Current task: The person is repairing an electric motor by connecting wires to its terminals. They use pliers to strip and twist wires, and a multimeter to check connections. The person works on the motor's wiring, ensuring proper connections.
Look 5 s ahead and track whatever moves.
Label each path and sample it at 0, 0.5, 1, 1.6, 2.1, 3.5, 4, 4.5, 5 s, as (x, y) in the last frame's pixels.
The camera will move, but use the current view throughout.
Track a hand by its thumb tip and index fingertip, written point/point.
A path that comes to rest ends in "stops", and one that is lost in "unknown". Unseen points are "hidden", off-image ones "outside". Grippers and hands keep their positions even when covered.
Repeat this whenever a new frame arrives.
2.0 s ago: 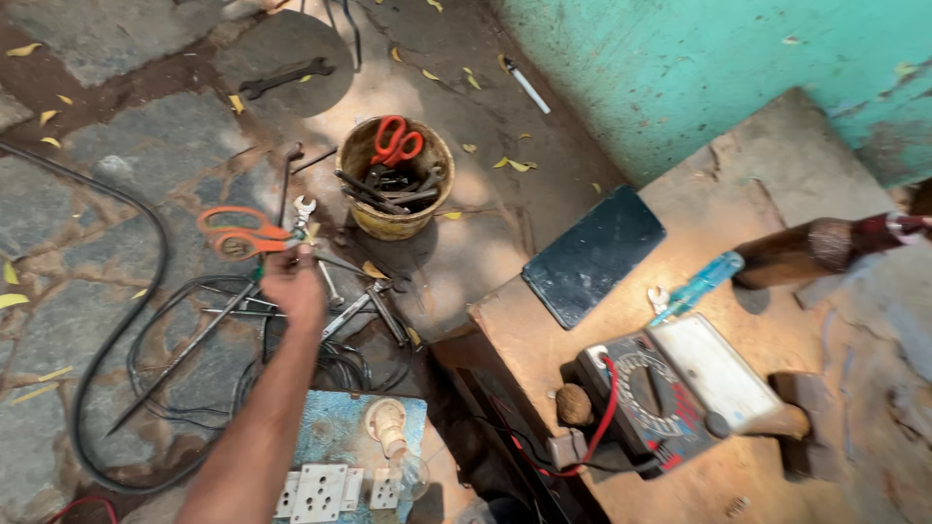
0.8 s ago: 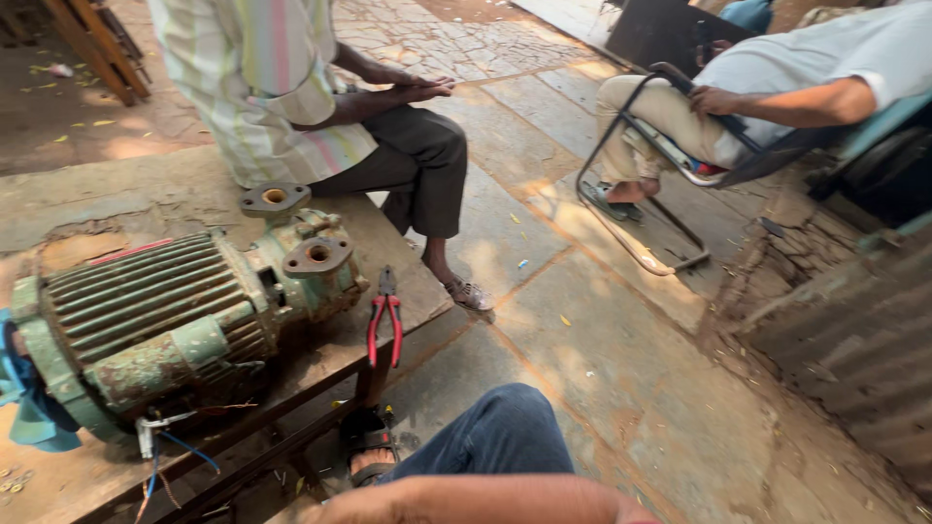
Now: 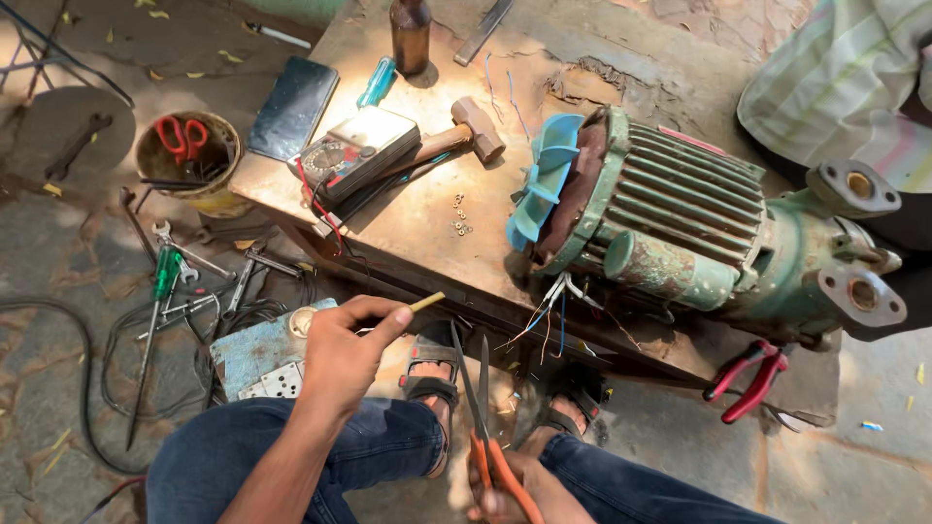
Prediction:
large orange-handled scissors: (482, 441) (425, 316) (415, 272) (417, 271) (427, 231) (401, 224) stops
yellow insulation sleeve piece: (418, 306) (414, 252) (411, 224) hidden hidden hidden (677, 374) (652, 367) (636, 365)
yellow insulation sleeve piece: (435, 297) (429, 249) (428, 222) (400, 193) stops
bunch of motor lead wires: (556, 306) (556, 306) (556, 306) (556, 306) (556, 306) (556, 306) (628, 307) (620, 300) (599, 306)
left hand: (406, 317)/(406, 311) (402, 255)/(396, 253) (403, 224)/(396, 224) (403, 223)/(396, 221) (368, 182)/(364, 200) (526, 389)/(508, 393) (622, 341)/(625, 353) (616, 349)/(625, 362) (607, 364)/(614, 372)
right hand: (477, 484)/(464, 462) (410, 343)/(423, 366) (396, 293)/(423, 328) (397, 287)/(416, 320) (392, 258)/(401, 275) (531, 399)/(532, 369) (682, 380)/(678, 369) (659, 378)/(656, 361) (642, 375)/(638, 359)

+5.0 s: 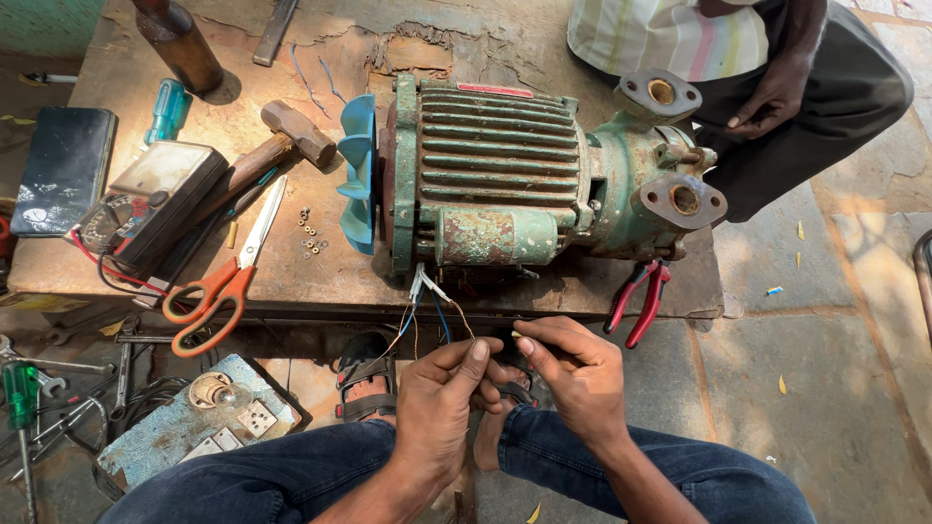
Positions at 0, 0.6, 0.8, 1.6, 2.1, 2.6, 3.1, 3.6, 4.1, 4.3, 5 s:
yellow insulation sleeve piece: (515, 335) (514, 341) (520, 337) (507, 334) hidden hidden hidden (519, 346) (502, 338) (499, 336) (482, 322)
bunch of motor lead wires: (431, 295) (426, 289) (426, 289) (421, 279) (418, 277) (418, 274) (417, 276) (417, 283) (423, 283) stops
left hand: (481, 346)/(500, 348) (493, 355)/(491, 354) (478, 373)/(475, 335) (473, 325)/(485, 313) (470, 328)/(486, 313) (468, 322)/(491, 310) (470, 325)/(486, 315) (480, 331)/(480, 319) (481, 332)/(483, 319) (481, 333)/(485, 320) (453, 314)/(473, 298)
right hand: (523, 344)/(518, 327) (519, 354)/(518, 333) (524, 348)/(523, 328) (507, 347)/(510, 328) (497, 335)/(506, 325) (516, 332)/(513, 323) (513, 327)/(498, 331) (507, 351)/(509, 330) (503, 347)/(507, 332) (496, 343)/(502, 329) (481, 330)/(488, 317)

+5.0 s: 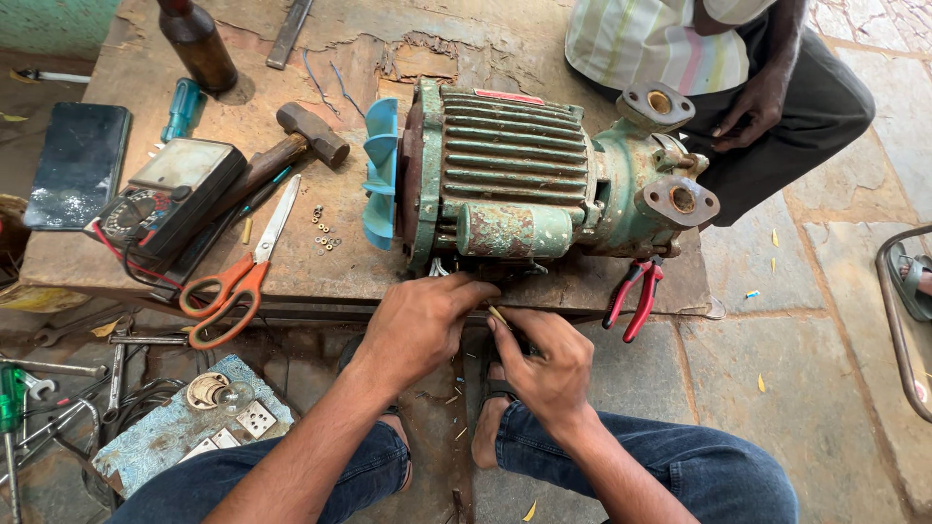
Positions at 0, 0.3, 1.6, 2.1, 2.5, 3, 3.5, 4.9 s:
yellow insulation sleeve piece: (497, 314) (467, 288) hidden (455, 287) (456, 287) hidden hidden (445, 273)
bunch of motor lead wires: (441, 272) (456, 284) (454, 292) (445, 289) (448, 288) (447, 280) (456, 281) (428, 273)
left hand: (469, 308)/(488, 291) (444, 289)/(450, 272) (441, 298)/(454, 280) (434, 286)/(440, 272) (431, 287)/(444, 270) (434, 292)/(451, 273) (437, 291)/(448, 280) (407, 274)/(408, 263)
right hand: (496, 322)/(503, 310) (478, 298)/(483, 286) (464, 300)/(467, 288) (465, 298)/(468, 289) (465, 295)/(465, 285) (469, 296)/(469, 287) (475, 293)/(481, 285) (457, 282)/(465, 274)

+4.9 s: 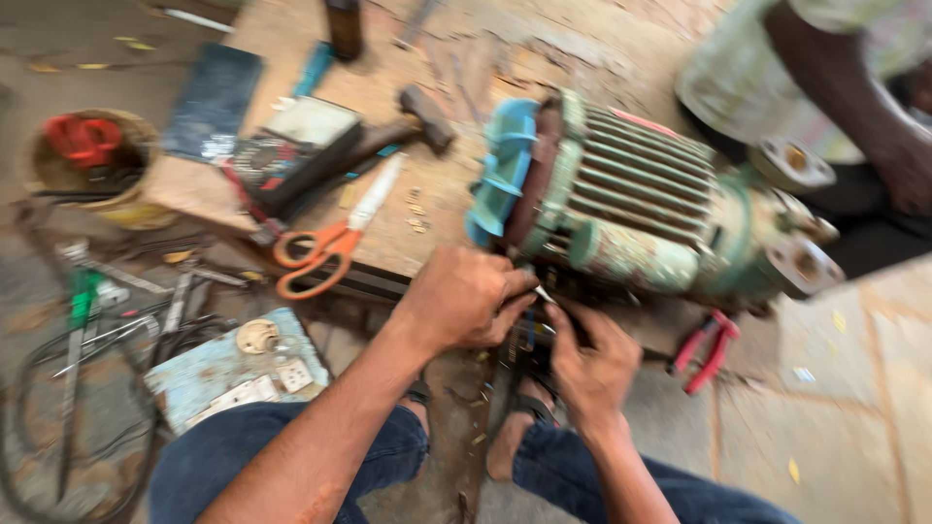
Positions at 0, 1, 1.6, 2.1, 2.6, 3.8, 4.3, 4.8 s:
yellow insulation sleeve piece: (545, 294) hidden (559, 314) (566, 313) (563, 302) hidden (564, 309) hidden
black smartphone: (213, 102) (241, 86) (228, 102) stops
left hand: (520, 288)/(522, 277) (257, 102)/(199, 61) (524, 313)/(516, 283) (527, 321)/(553, 293) (532, 316)/(552, 290) (532, 313)/(552, 291) (530, 322)/(545, 292) (534, 305)/(549, 288)

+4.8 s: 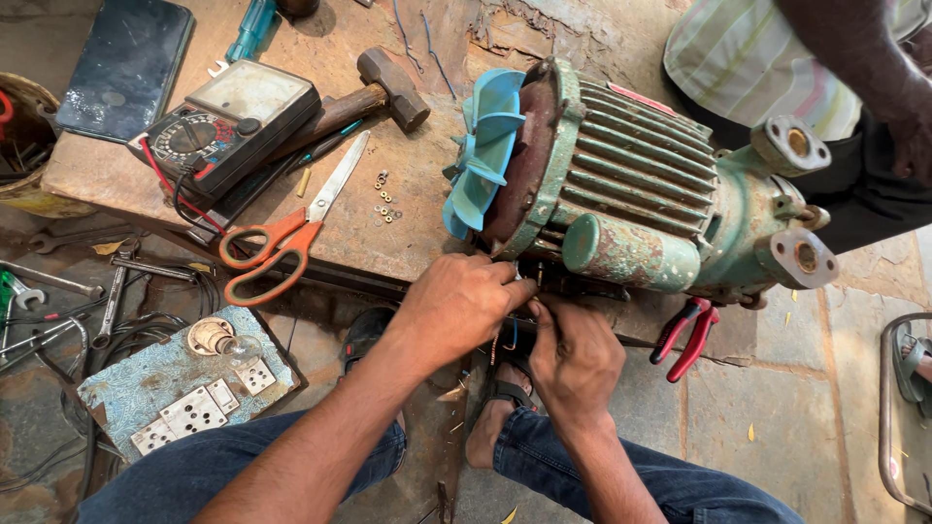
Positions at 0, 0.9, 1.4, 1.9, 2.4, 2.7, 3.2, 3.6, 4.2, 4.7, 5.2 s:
bunch of motor lead wires: (520, 294) (515, 300) (516, 293) (523, 292) (520, 301) (529, 302) (519, 307) (513, 303) stops
left hand: (513, 303)/(529, 284) (498, 294)/(522, 280) (495, 290)/(524, 277) (497, 303)/(529, 280) (514, 292)/(525, 280) (524, 290)/(525, 272) (529, 294)/(527, 278) (505, 303)/(528, 277) (505, 296)/(531, 277) stops

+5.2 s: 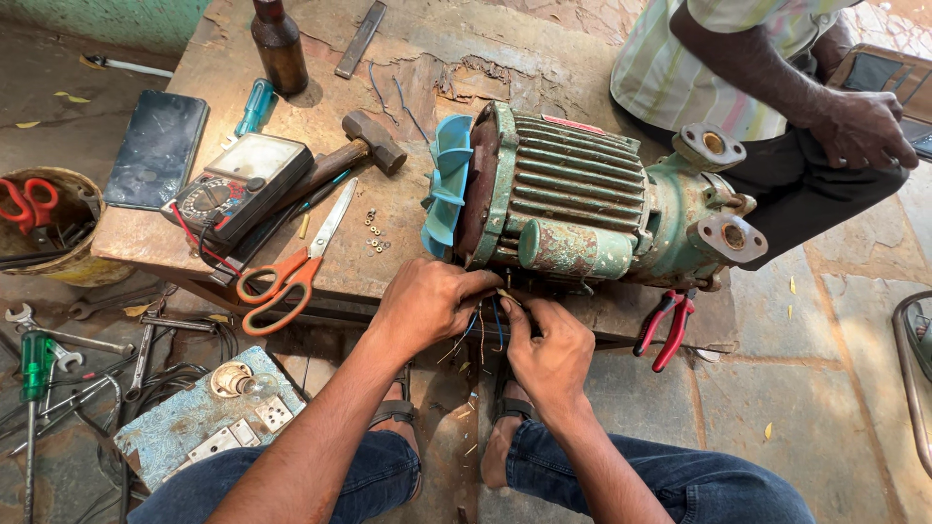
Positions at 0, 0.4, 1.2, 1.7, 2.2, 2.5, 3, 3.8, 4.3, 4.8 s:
bunch of motor lead wires: (488, 306) (493, 303) (514, 308) (512, 302) (515, 304) stops
left hand: (480, 298)/(496, 276) (486, 298)/(495, 279) (513, 291)/(503, 278) (514, 290)/(499, 280) (519, 286)/(503, 274) (523, 282)/(506, 273) (518, 279)/(498, 271) (517, 286)/(497, 276) (520, 284)/(499, 274) (523, 280)/(499, 275)
right hand: (509, 301)/(516, 299) (518, 307)/(528, 297) (537, 293)/(534, 291) (543, 293)/(542, 286) (544, 291)/(547, 283) (540, 294)/(543, 287) (543, 298)/(548, 292) (621, 309)/(617, 303) (562, 333)/(571, 323) (539, 304)/(547, 296)

